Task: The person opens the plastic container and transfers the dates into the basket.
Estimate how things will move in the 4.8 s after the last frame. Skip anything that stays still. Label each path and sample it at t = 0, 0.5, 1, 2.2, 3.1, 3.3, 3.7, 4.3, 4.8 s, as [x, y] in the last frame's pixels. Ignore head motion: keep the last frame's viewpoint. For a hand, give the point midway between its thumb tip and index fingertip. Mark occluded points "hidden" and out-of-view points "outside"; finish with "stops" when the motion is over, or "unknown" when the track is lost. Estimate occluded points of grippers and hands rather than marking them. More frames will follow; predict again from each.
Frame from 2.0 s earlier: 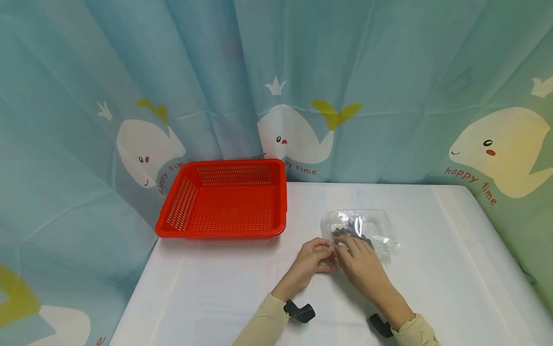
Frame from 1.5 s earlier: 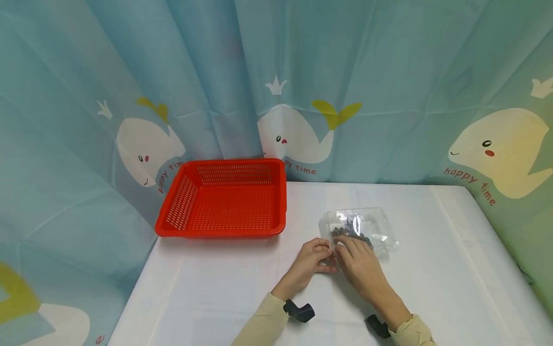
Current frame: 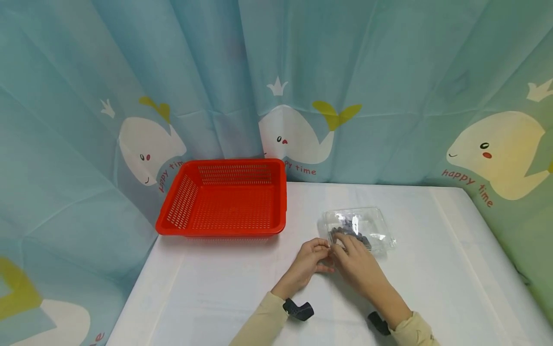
right hand: [333, 253] [338, 254] [338, 251] [358, 258] [384, 253] [387, 252] [394, 251] [391, 252] [390, 250]

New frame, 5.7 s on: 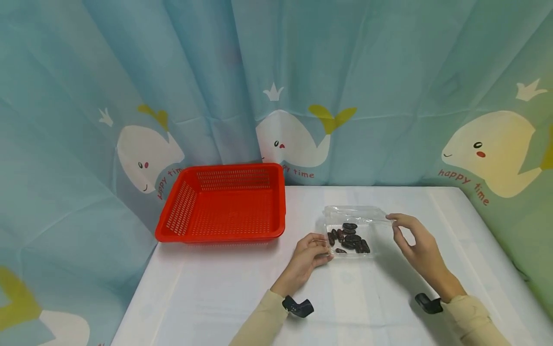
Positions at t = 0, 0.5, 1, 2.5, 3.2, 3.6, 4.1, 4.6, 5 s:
right hand: [395, 228] [395, 199] [388, 187] [373, 206] [371, 210] [374, 210] [376, 213] [353, 233] [349, 238]

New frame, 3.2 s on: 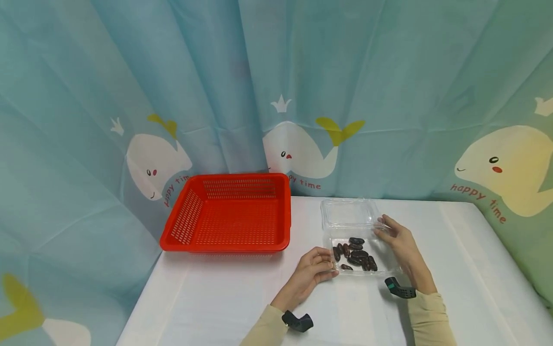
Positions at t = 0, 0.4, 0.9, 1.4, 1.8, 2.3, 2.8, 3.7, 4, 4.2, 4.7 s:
right hand: [379, 223] [382, 223] [384, 226] [360, 247] [356, 251] [361, 252] [363, 253] [362, 255] [362, 254] [364, 254] [366, 252]

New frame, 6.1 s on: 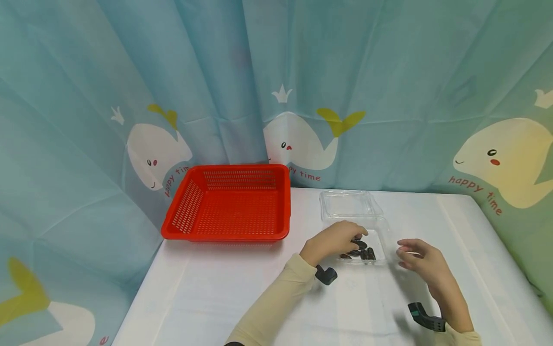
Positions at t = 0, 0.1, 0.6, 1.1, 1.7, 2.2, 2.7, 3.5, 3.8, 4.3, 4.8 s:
dark brown date: [360, 245] [360, 245] [360, 245] [362, 246] [363, 245] [364, 246] [358, 236] [312, 190] [293, 174] [267, 168] [249, 175]
left hand: [363, 242] [363, 243] [362, 243] [364, 248] [364, 248] [364, 247] [357, 233] [315, 187] [295, 170] [267, 163] [247, 171]

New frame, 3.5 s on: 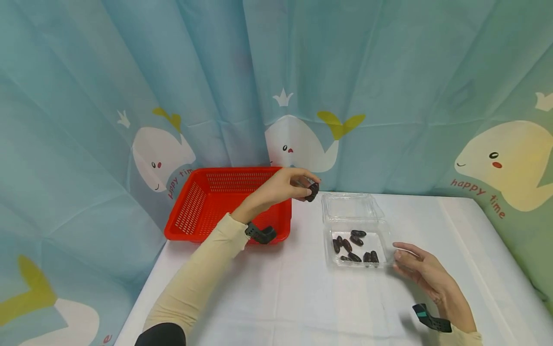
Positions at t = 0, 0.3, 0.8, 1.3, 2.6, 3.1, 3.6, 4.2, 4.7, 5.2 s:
dark brown date: [312, 191] [294, 175] [268, 170] [251, 177] [261, 202] stops
left hand: [315, 189] [296, 172] [268, 165] [249, 174] [259, 198] [260, 202] [259, 203] [258, 196] [271, 187] [297, 200]

